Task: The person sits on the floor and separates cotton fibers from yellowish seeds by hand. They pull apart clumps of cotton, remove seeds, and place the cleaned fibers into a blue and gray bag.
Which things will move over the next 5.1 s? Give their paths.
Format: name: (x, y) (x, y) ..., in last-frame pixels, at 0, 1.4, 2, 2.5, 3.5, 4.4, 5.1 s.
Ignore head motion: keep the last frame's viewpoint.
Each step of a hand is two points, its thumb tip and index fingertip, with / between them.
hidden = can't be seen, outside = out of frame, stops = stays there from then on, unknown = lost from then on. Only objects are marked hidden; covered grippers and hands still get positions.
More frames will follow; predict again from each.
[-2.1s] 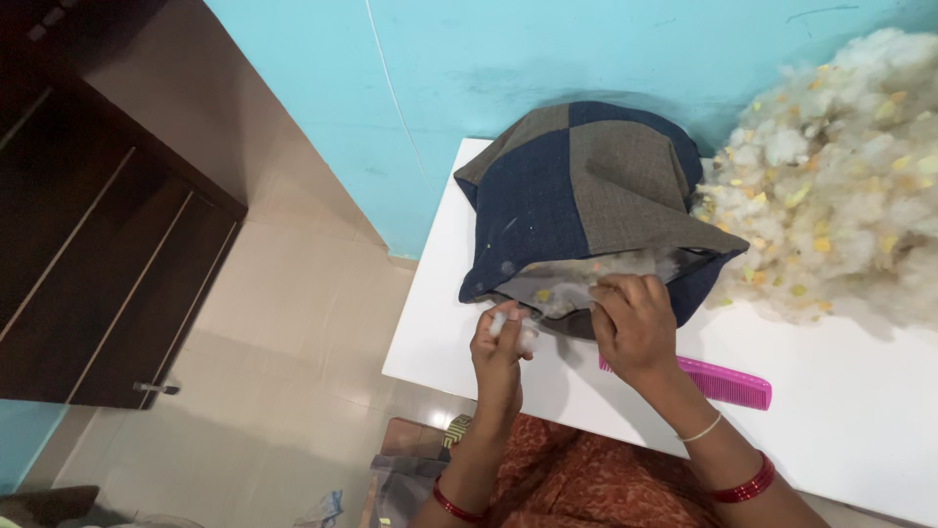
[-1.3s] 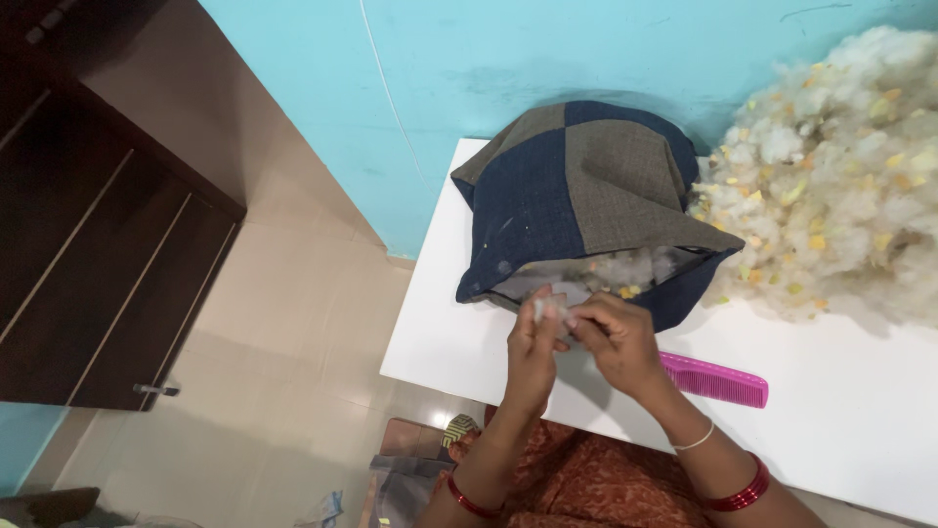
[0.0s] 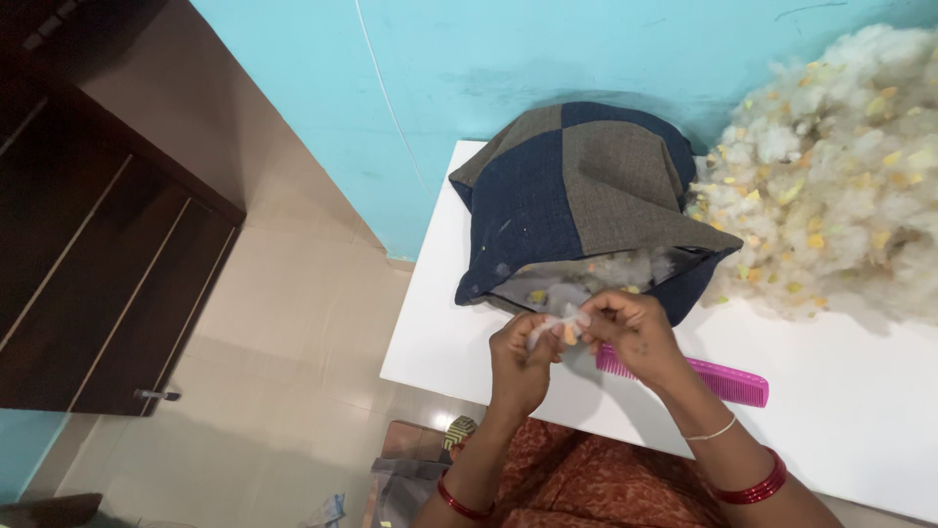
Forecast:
small white cotton clump: (561, 327) (558, 318) (561, 311) (564, 302) (573, 296) (570, 299) (572, 309)
left hand: (559, 326)/(566, 323) (562, 317)/(565, 313) (566, 312)/(569, 297) (540, 306)/(550, 309) (535, 311)/(539, 313) (544, 308)/(545, 307) (560, 316)/(563, 311)
right hand: (581, 320)/(578, 320) (581, 313)/(576, 309) (572, 312)/(564, 310) (611, 289)/(609, 292) (626, 284)/(618, 279) (607, 286)/(607, 284) (581, 313)/(570, 305)

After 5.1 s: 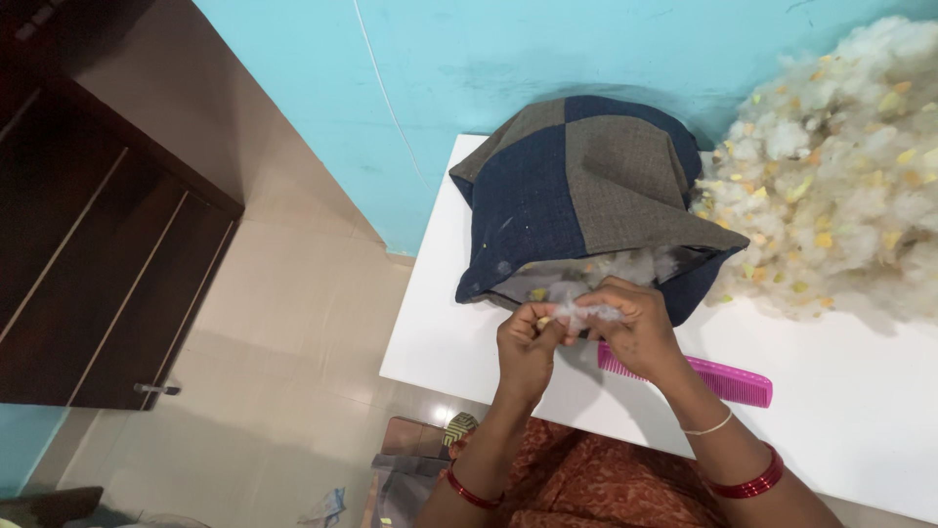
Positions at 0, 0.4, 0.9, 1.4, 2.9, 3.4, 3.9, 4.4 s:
small white cotton clump: (576, 311) (603, 288) (559, 289) (561, 294) hidden hidden hidden hidden
white cotton clump: hidden hidden hidden hidden hidden (736, 298) (716, 318) (603, 355)
left hand: (563, 318)/(567, 313) (538, 307)/(534, 304) (526, 306)/(529, 290) (508, 312)/(526, 295) (674, 296)/(702, 242) (679, 270)/(736, 233) (644, 307)/(640, 271) (594, 333)/(612, 315)
right hand: (585, 315)/(574, 306) (623, 283)/(644, 276) (585, 300)/(585, 300) (592, 312)/(576, 297) (711, 257)/(713, 238) (742, 320)/(749, 302) (761, 337)/(755, 288) (590, 370)/(599, 333)

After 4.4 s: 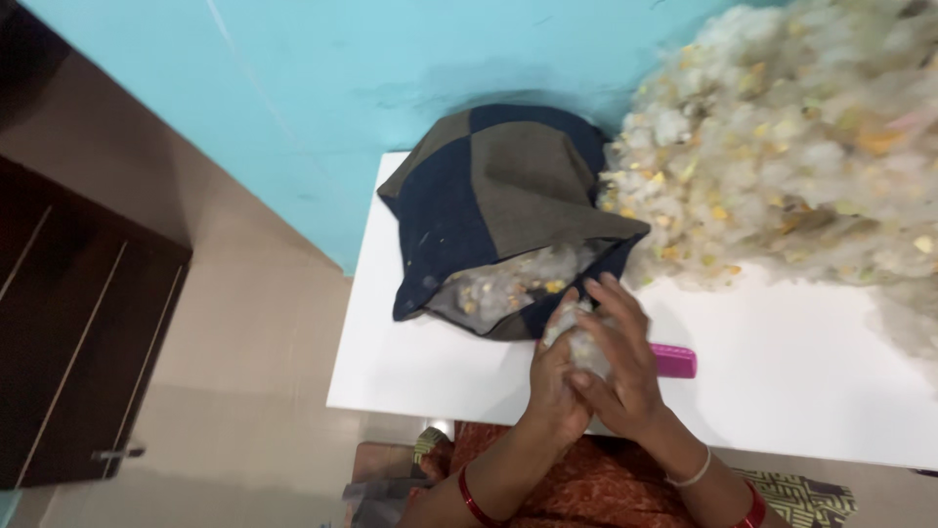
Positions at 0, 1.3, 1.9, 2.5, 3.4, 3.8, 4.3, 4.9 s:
white cotton clump: (580, 340) (563, 328) (555, 322) (558, 323) (552, 327) (555, 326) (508, 319) (498, 328)
left hand: (572, 319)/(590, 301) (561, 313)/(568, 296) (542, 301)/(557, 310) (538, 301)/(553, 305) (541, 302)/(555, 308) (530, 297)/(542, 300) (503, 299)/(497, 299) (485, 295)/(490, 302)
right hand: (565, 355)/(574, 319) (579, 333)/(574, 320) (608, 318)/(606, 307) (585, 334)/(580, 319) (579, 330)/(574, 331) (600, 331)/(589, 312) (612, 313)/(607, 312) (605, 295)/(607, 293)

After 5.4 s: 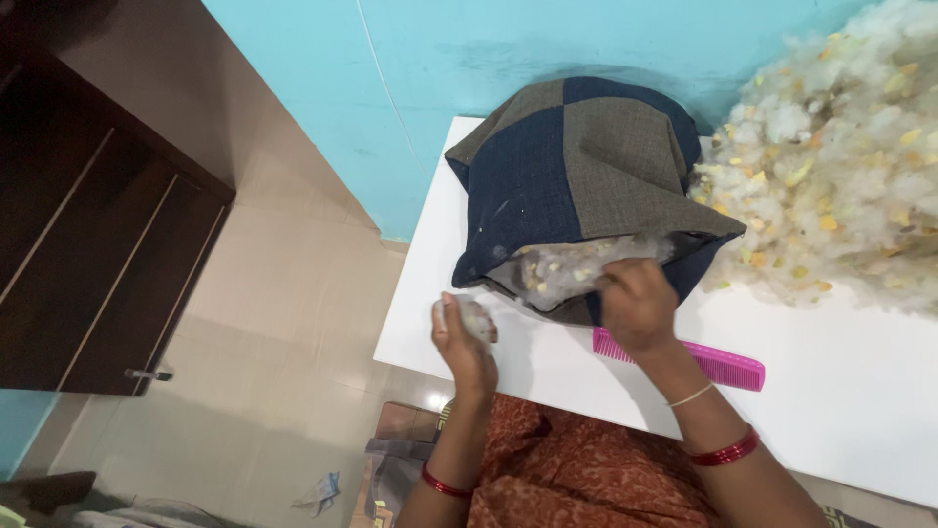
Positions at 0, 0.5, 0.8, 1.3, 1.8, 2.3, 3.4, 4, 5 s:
white cotton clump: (475, 320) (498, 316) (504, 319) (478, 322) (519, 329) (571, 325) (582, 320) (575, 315) (588, 320)
left hand: (452, 294)/(464, 300) (480, 290)/(492, 293) (487, 292)/(501, 304) (448, 297)/(465, 298) (497, 297)/(520, 310) (560, 300)/(570, 316) (556, 290)/(569, 306) (540, 285)/(556, 283) (568, 287)/(575, 303)
right hand: (602, 280)/(603, 287) (567, 300)/(571, 293) (549, 313)/(542, 312) (618, 302)/(603, 272) (561, 303)/(570, 281) (581, 324)/(582, 318) (587, 333)/(584, 313) (620, 311)/(613, 299) (588, 330)/(580, 306)

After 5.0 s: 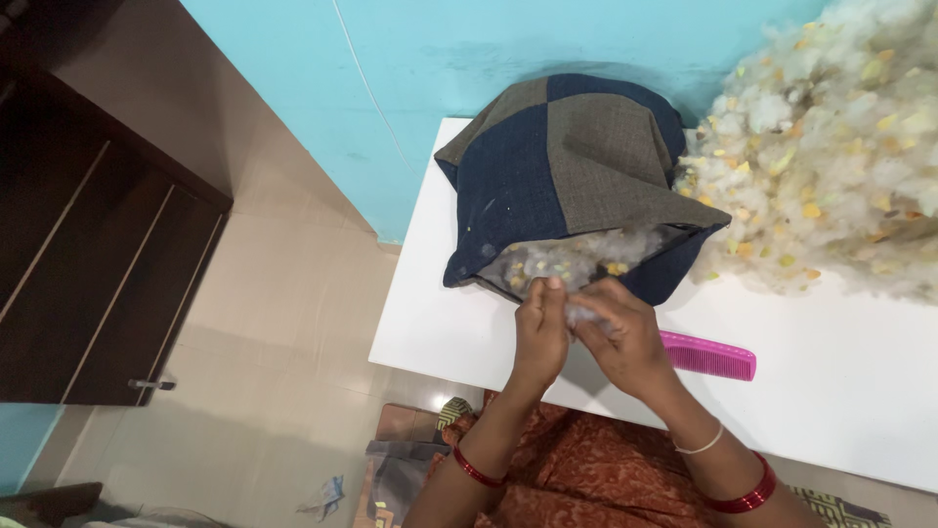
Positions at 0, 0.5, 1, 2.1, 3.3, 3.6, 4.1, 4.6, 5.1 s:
white cotton clump: (573, 312) (553, 300) (575, 315) (568, 297) (556, 282) (523, 301) (548, 309) (556, 313) (555, 302)
left hand: (553, 280)/(561, 296) (519, 275)/(535, 277) (551, 282)/(562, 306) (522, 277)/(538, 289) (505, 284)/(511, 306) (535, 294)/(533, 295) (564, 302)/(548, 269) (563, 304)/(563, 275) (569, 298)/(558, 282)
right hand: (573, 322)/(565, 299) (639, 281)/(637, 273) (590, 323)/(573, 314) (631, 290)/(630, 283) (625, 274)/(625, 259) (579, 278)/(578, 258) (613, 288)/(625, 265) (584, 288)/(571, 266) (615, 300)/(610, 284)

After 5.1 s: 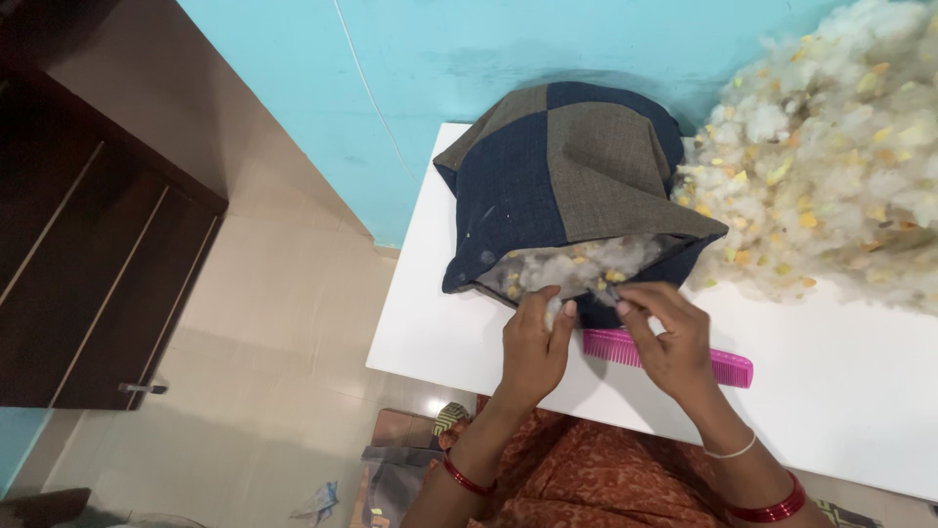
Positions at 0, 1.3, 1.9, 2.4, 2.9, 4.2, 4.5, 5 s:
white cotton clump: (555, 309) (575, 314) (570, 313) (572, 314) (582, 321) stops
left hand: (569, 305)/(559, 289) (552, 300)/(564, 295) (570, 309)/(575, 319) (565, 305)/(575, 310) (576, 314)/(580, 327) (579, 307)/(579, 313) (575, 312)/(577, 322) (586, 324)/(590, 325)
right hand: (615, 308)/(610, 293) (618, 312)/(612, 311) (627, 313)/(626, 296) (623, 312)/(611, 294) (608, 317)/(602, 321) (597, 324)/(588, 316) (621, 317)/(621, 310) (602, 326)/(600, 315)

